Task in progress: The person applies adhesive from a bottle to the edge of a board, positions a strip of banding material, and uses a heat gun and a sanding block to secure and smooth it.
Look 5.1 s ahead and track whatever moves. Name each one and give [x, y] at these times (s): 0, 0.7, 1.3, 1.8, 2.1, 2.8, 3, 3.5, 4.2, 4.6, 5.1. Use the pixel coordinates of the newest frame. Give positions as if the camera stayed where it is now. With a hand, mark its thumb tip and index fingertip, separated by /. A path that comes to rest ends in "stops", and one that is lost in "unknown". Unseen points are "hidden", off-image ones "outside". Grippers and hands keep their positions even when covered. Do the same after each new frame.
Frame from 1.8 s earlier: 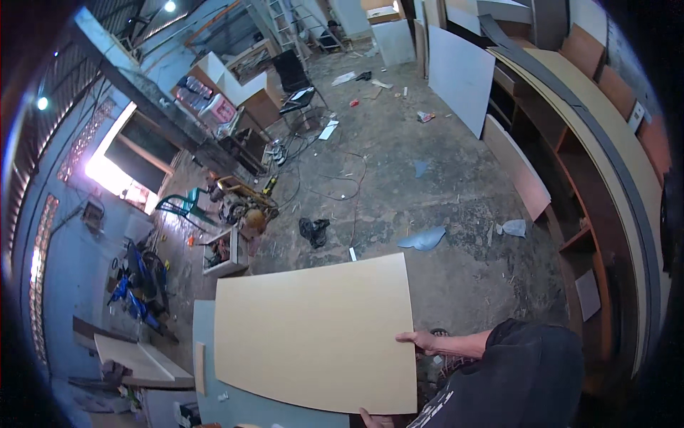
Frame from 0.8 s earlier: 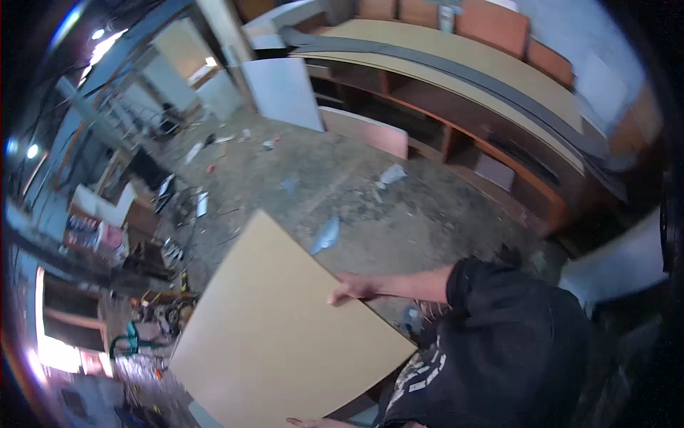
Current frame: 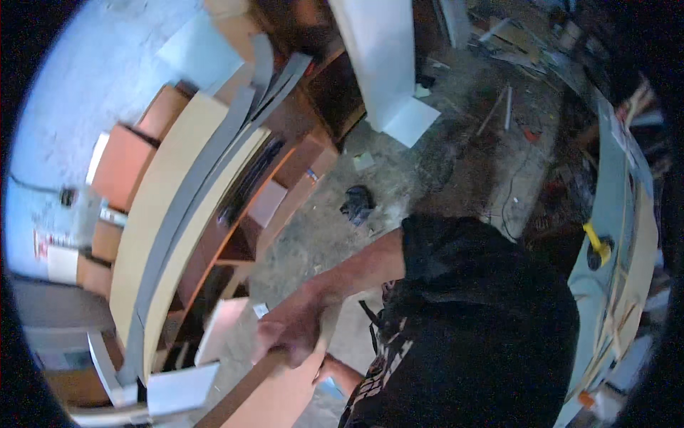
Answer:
small beige laminated board: [280, 391] [393, 235] [453, 156] [457, 121] [435, 94] [392, 71] stops
left hand: [292, 358]/[300, 340] [346, 223]/[368, 211] [386, 148]/[407, 144] [396, 108]/[411, 116] [381, 101]/[389, 108] [479, 163]/[480, 169] [486, 141]/[487, 146] [459, 154]/[459, 163] [479, 166]/[479, 172] [465, 169]/[463, 177] [510, 218]/[510, 214]
right hand: [293, 366]/[273, 367] [428, 250]/[413, 235] [494, 133]/[486, 124] [476, 84]/[480, 82] [445, 48]/[446, 47] [398, 28]/[391, 30] [391, 32]/[386, 34] [386, 37]/[382, 39] [427, 82]/[421, 83] [440, 86]/[445, 86] [422, 119]/[424, 117]

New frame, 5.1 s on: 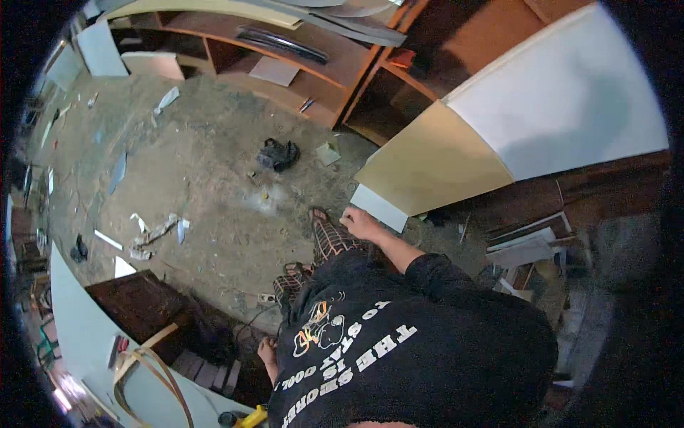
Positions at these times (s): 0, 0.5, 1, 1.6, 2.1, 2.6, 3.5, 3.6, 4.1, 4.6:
coiled beige edge banding: [150, 385] [150, 385] [150, 385] [150, 385] [150, 385] [150, 385] [179, 427] [181, 427] outside outside
long white sanding block: [114, 351] [114, 351] [114, 351] [114, 351] [114, 351] [114, 351] [126, 364] [128, 367] [142, 400] outside
left hand: [266, 334]/[271, 335] [213, 292]/[210, 290] [172, 411]/[165, 411] [153, 404]/[153, 402] [167, 419]/[174, 418] [199, 427]/[208, 420] [192, 425]/[197, 427] [181, 420]/[187, 426] outside outside
right hand: [340, 217]/[347, 219] [238, 224]/[233, 241] [158, 407]/[171, 400] [154, 409]/[153, 404] [138, 385]/[142, 382] [119, 381]/[115, 374] [131, 390]/[125, 378] [132, 390]/[127, 380] [150, 415]/[147, 407] outside

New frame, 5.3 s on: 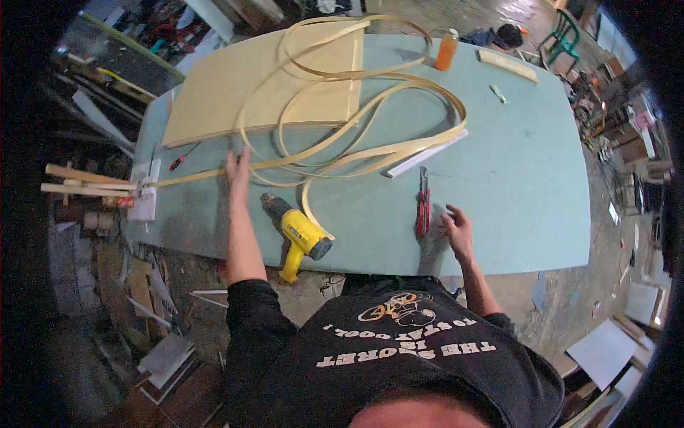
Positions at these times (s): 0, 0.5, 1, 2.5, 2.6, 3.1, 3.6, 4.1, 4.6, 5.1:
long beige and white board: [267, 83] [267, 83] [267, 83] [245, 85] [249, 85] [257, 86] [263, 93] [258, 98] [239, 103] [231, 105]
coiled beige edge banding: [342, 118] [339, 114] [339, 114] [357, 110] [363, 108] [371, 117] [393, 135] [397, 124] [375, 129] [375, 129]
yellow heat gun: [299, 233] [299, 233] [296, 231] [214, 214] stops
left hand: [244, 151]/[236, 149] [288, 249]/[268, 236] [303, 259]/[284, 237] [184, 140]/[176, 138] [182, 135]/[175, 135] [173, 134]/[167, 143] [170, 143]/[169, 159] [167, 162]/[175, 173] [156, 142]/[169, 147] [137, 155]/[151, 153]
right hand: [442, 214]/[445, 205] [435, 217]/[433, 213] [366, 236]/[371, 237] [315, 105]/[324, 102] [323, 107]/[334, 104] [336, 111]/[355, 117] [352, 142]/[374, 137] [364, 108]/[388, 116] [352, 88]/[359, 102] [331, 50]/[338, 41]

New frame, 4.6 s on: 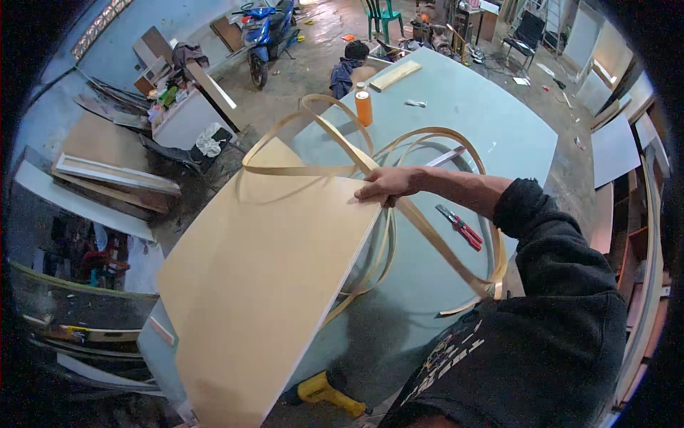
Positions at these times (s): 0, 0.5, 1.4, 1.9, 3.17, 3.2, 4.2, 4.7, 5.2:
long beige and white board: [262, 289] [289, 299] [420, 221] [628, 138] [598, 108] [596, 102] [585, 119] [583, 106] [564, 121]
left hand: [201, 380]/[212, 374] [202, 407]/[207, 393] outside/[183, 417] unknown
right hand: [356, 197]/[365, 204] [364, 174]/[339, 162] [495, 100]/[443, 78] [626, 73]/[611, 56] [519, 10]/[516, 15] [515, 9]/[511, 13] outside [574, 65]/[569, 67] [579, 64]/[569, 71]

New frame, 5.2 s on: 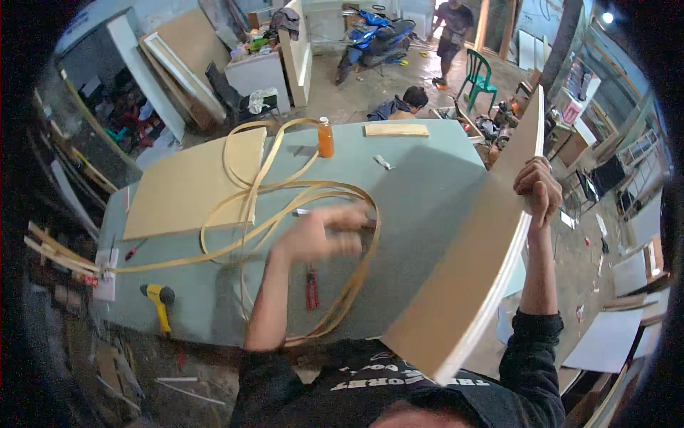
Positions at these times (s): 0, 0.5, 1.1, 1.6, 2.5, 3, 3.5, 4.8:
long beige and white board: [481, 257] [485, 233] [489, 255] [482, 268] [455, 203] [492, 195] [515, 213] [531, 227]
bottle of amber adhesive: [325, 139] [317, 136] [339, 116] [528, 119] [530, 403] [515, 409] [583, 305] [563, 200]
left hand: [356, 251]/[360, 211] [326, 144]/[298, 135] [344, 116]/[336, 111] [553, 134]/[541, 106] [464, 134]/[453, 119] [521, 129]/[497, 107] [537, 182]/[526, 171] [578, 198]/[564, 185]
right hand: [537, 181]/[522, 190] [546, 197]/[527, 199] [540, 192]/[527, 188] [534, 186]/[562, 141] [541, 410]/[540, 403] [525, 413]/[519, 412] [593, 303]/[589, 300] [568, 191]/[561, 189]

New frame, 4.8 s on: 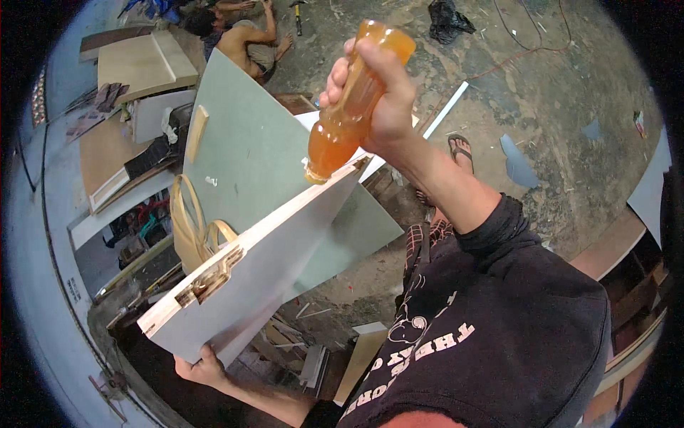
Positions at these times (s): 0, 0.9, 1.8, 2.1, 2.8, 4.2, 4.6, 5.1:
long beige and white board: [262, 273] [250, 279] [252, 270] [251, 271] [249, 281] [258, 279] [253, 278] [252, 277]
bottle of amber adhesive: [356, 102] [376, 114] [394, 116] [384, 114] [382, 113] [377, 117] [374, 121] [354, 117]
left hand: [202, 343]/[188, 334] [195, 349]/[188, 342] [178, 350]/[182, 352] [180, 351]/[180, 350] [185, 351]/[186, 352] [199, 344]/[195, 342] [199, 340]/[189, 335] [199, 341]/[187, 335]
right hand: [364, 50]/[346, 58] [385, 78]/[374, 83] [394, 89]/[389, 91] [381, 89]/[376, 91] [383, 85]/[374, 90] [380, 86]/[370, 90] [380, 86]/[368, 90] [360, 74]/[346, 77]

